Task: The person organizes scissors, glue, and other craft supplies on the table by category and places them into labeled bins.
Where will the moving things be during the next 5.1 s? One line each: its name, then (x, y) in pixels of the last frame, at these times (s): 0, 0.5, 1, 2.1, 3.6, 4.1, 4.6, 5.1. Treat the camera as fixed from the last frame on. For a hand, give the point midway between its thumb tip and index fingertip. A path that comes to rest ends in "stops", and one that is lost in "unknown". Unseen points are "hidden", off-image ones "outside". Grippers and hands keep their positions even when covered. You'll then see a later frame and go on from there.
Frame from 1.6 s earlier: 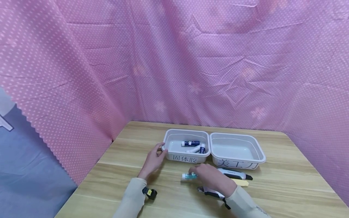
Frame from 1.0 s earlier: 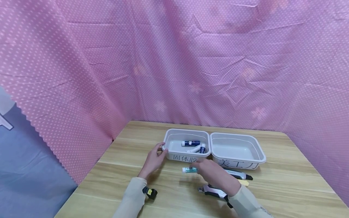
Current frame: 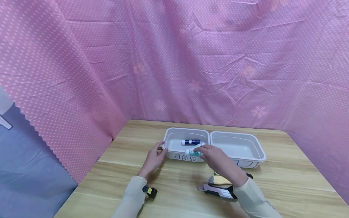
teal and white glue stick: (194, 153) (196, 147) (197, 144) hidden hidden hidden hidden hidden
right hand: (195, 154) (197, 148) (198, 147) (198, 150) (213, 173) (219, 188) (219, 193) (218, 194)

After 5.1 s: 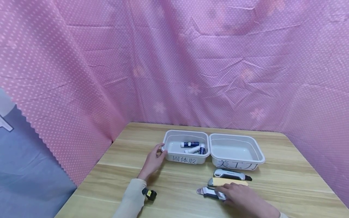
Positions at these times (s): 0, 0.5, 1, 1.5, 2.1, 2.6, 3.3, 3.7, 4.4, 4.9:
pale pink and black utility knife: (217, 194) (216, 191) (219, 182) (220, 172) (219, 163) (220, 155) (220, 146) (223, 142) (227, 141) (229, 144)
right hand: (217, 196) (217, 193) (218, 184) (219, 175) (217, 164) (219, 157) (219, 148) (221, 143) (227, 142) (230, 145)

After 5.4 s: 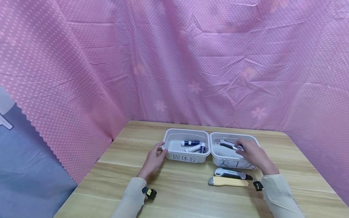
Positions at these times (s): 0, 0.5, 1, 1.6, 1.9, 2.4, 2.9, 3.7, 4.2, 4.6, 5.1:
pale pink and black utility knife: (232, 145) (232, 148) (233, 150) (233, 152) (234, 153) (231, 157) stops
right hand: (232, 149) (232, 151) (232, 152) (231, 151) (231, 150) (232, 150) (231, 146) (228, 162) (223, 174) (225, 180) (227, 183)

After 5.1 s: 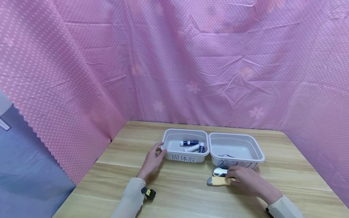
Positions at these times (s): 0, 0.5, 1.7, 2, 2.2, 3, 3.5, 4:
yellow utility knife: (227, 181) (226, 184) (223, 178) (221, 174) (220, 170) (221, 157) (225, 148) (226, 145)
right hand: (225, 182) (224, 187) (220, 179) (218, 176) (216, 171) (218, 159) (223, 151) (224, 148)

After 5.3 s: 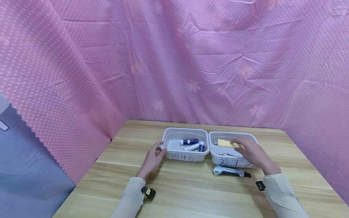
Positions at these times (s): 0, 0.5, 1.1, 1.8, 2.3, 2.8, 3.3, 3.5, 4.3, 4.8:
yellow utility knife: (231, 144) (232, 145) (232, 148) (232, 149) (232, 149) (232, 149) (232, 151) (230, 155) stops
right hand: (229, 147) (231, 148) (231, 150) (232, 151) (233, 151) (233, 151) (232, 151) (232, 150) (231, 148) (229, 159)

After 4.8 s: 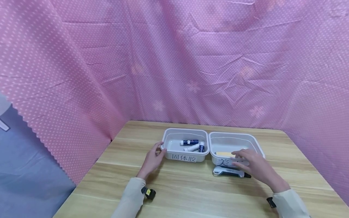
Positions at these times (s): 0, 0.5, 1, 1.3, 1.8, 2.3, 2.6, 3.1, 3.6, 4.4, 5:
white and black utility knife: (231, 173) (231, 173) (230, 172) (231, 173) (231, 174) (231, 175) (231, 174) (229, 172) (228, 166) (225, 162) (225, 155)
right hand: (229, 159) (223, 169) (225, 173) (227, 175) (228, 175) (228, 176) (227, 175) (225, 172) (223, 166) (221, 161) (220, 155)

